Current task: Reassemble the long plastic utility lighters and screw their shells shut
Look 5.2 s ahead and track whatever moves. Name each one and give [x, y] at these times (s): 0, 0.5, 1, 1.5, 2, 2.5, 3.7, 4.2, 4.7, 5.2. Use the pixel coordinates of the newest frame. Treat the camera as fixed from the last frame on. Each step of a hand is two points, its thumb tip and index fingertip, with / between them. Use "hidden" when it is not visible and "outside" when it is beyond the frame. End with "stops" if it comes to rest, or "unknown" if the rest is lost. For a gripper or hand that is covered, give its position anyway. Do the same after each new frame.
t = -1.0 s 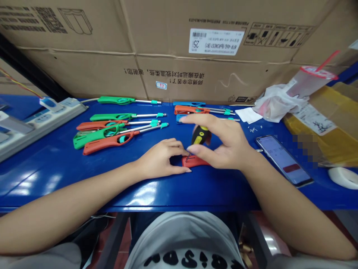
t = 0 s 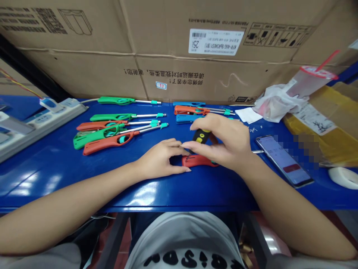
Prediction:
black and yellow screwdriver: [200, 137] [192, 136] [196, 137] [192, 137] [195, 138] [195, 134] [243, 90] [204, 107] [203, 122] [222, 124]
red utility lighter: [200, 161] [198, 160] [198, 161] [197, 160] [196, 161] [198, 160] [195, 158] [192, 155] [161, 95] [191, 105]
orange utility lighter: [196, 111] [196, 111] [196, 111] [196, 111] [196, 111] [196, 111] [196, 111] [188, 109] [188, 123] [190, 127]
blue lighter shell: [187, 119] [187, 119] [187, 119] [187, 119] [187, 119] [187, 119] [187, 119] [188, 119] [188, 134] [190, 141]
left hand: [190, 171]/[191, 157] [190, 170]/[190, 158] [190, 168]/[189, 156] [191, 168]/[188, 161] [190, 168]/[189, 157] [190, 169]/[190, 157] [175, 168]/[184, 156] [176, 156]/[182, 151] [149, 103]/[151, 104] [183, 108]/[182, 102]
right hand: [185, 145]/[186, 130] [194, 141]/[176, 117] [183, 148]/[179, 126] [193, 141]/[175, 125] [187, 147]/[177, 127] [195, 137]/[178, 113] [216, 106]/[215, 99] [201, 112]/[197, 105] [197, 124]/[193, 115] [218, 129]/[212, 129]

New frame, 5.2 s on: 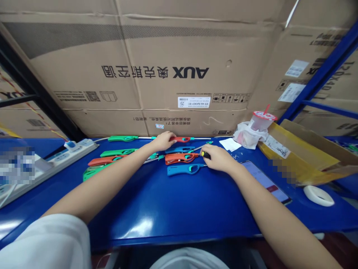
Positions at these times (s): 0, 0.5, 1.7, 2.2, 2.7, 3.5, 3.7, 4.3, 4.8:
black and yellow screwdriver: [205, 155] [219, 152] [199, 160] stops
blue lighter shell: [184, 170] [184, 170] [183, 186] stops
blue lighter shell half: hidden hidden [183, 183] [183, 179] [182, 174] [181, 175] [180, 172] stops
teal lighter trigger: hidden hidden hidden [191, 185] [188, 175] [187, 174] [185, 171] [184, 172] [183, 169]
left hand: [177, 142]/[177, 137] [187, 158]/[185, 156] [175, 190]/[179, 182] [175, 181]/[180, 176] [173, 172]/[175, 171] [174, 174]/[176, 173] [175, 176]/[177, 167] stops
right hand: [205, 158]/[201, 158] [216, 156]/[215, 157] [201, 192]/[200, 185] [202, 187]/[203, 185] [202, 178]/[199, 176] [200, 176]/[201, 179] [199, 174]/[201, 178] [198, 176]/[200, 178] [197, 173]/[198, 175]

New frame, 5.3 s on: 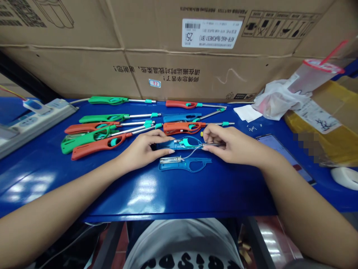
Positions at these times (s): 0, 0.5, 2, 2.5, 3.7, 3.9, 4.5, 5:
blue lighter shell: [184, 164] [184, 164] [183, 176] [185, 179] stops
blue lighter shell half: [180, 144] [179, 147] [185, 154] [185, 155] [185, 146] [182, 144] stops
lighter fuel tank, wires and nozzle assembly: [190, 155] [190, 156] [185, 149] [185, 148] [188, 163] stops
teal lighter trigger: [185, 142] [191, 146] [191, 146] [191, 146] [191, 158] [190, 158] [201, 155] [203, 152]
left hand: [174, 152]/[177, 140] [173, 153]/[176, 141] [175, 157]/[175, 149] [172, 148]/[173, 149] [173, 154]/[176, 150] [176, 159]/[178, 154] [176, 158]/[178, 157] [171, 151]/[172, 150]
right hand: [204, 148]/[206, 144] [207, 148]/[206, 148] [207, 164]/[219, 165] [203, 152]/[215, 157] [207, 154]/[205, 155] [197, 159]/[195, 155] [205, 156]/[203, 155] [195, 155]/[196, 155]

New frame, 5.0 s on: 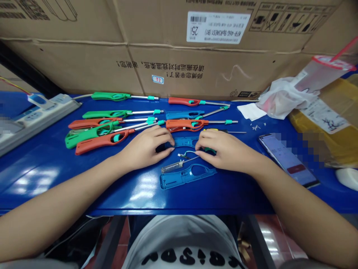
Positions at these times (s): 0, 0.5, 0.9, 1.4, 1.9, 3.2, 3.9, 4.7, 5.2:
blue lighter shell: [187, 176] [187, 176] [187, 176] [187, 176] [188, 171] [183, 168] stops
lighter fuel tank, wires and nozzle assembly: [189, 159] [188, 157] [188, 156] [189, 154] [190, 152] [186, 151] [185, 151] stops
left hand: [173, 148]/[174, 147] [179, 159]/[183, 151] [177, 164]/[174, 160] [175, 168]/[172, 160] [173, 173]/[175, 169] [184, 157]/[186, 148] [183, 155]/[185, 150] [183, 157]/[183, 150] [184, 159]/[184, 154]
right hand: [198, 152]/[198, 153] [193, 150]/[195, 153] [194, 153]/[196, 155] [207, 150]/[211, 153] [214, 157]/[220, 157] [192, 154]/[192, 154] [193, 155]/[191, 153] [192, 154]/[189, 154] [191, 155]/[189, 156]

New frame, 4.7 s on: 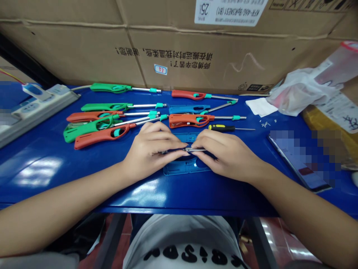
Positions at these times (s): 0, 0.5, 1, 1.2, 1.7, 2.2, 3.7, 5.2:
lighter fuel tank, wires and nozzle assembly: [189, 149] [189, 151] [189, 152] [189, 153] [187, 153] [187, 154] [200, 158] [198, 167]
left hand: [187, 155]/[188, 147] [189, 157]/[188, 152] [190, 158]/[186, 153] [190, 159]/[187, 155] [189, 160]/[189, 155] [186, 160]/[188, 156] [178, 156]/[185, 151] [176, 168]/[184, 166]
right hand: [197, 152]/[193, 152] [195, 153]/[193, 154] [197, 153]/[193, 153] [194, 154]/[194, 154] [193, 154]/[195, 154] [193, 153]/[195, 156] [222, 164]/[223, 164] [221, 172]/[222, 171]

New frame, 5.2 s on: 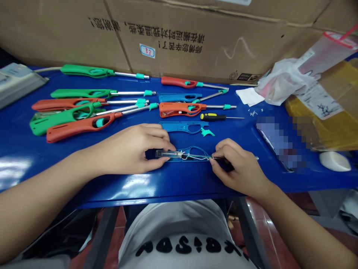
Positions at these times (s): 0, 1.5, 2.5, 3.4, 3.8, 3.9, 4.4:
lighter fuel tank, wires and nozzle assembly: [191, 155] [194, 146] [192, 155] [191, 155] [192, 154] stops
left hand: [169, 157]/[177, 154] [170, 144]/[178, 137] [170, 156]/[181, 153] [171, 154]/[180, 153] stops
right hand: [213, 159]/[214, 158] [215, 152]/[217, 154] [216, 155]/[219, 155] [213, 160]/[214, 161] [214, 156]/[214, 159] [214, 156]/[214, 158] [214, 152]/[210, 155]

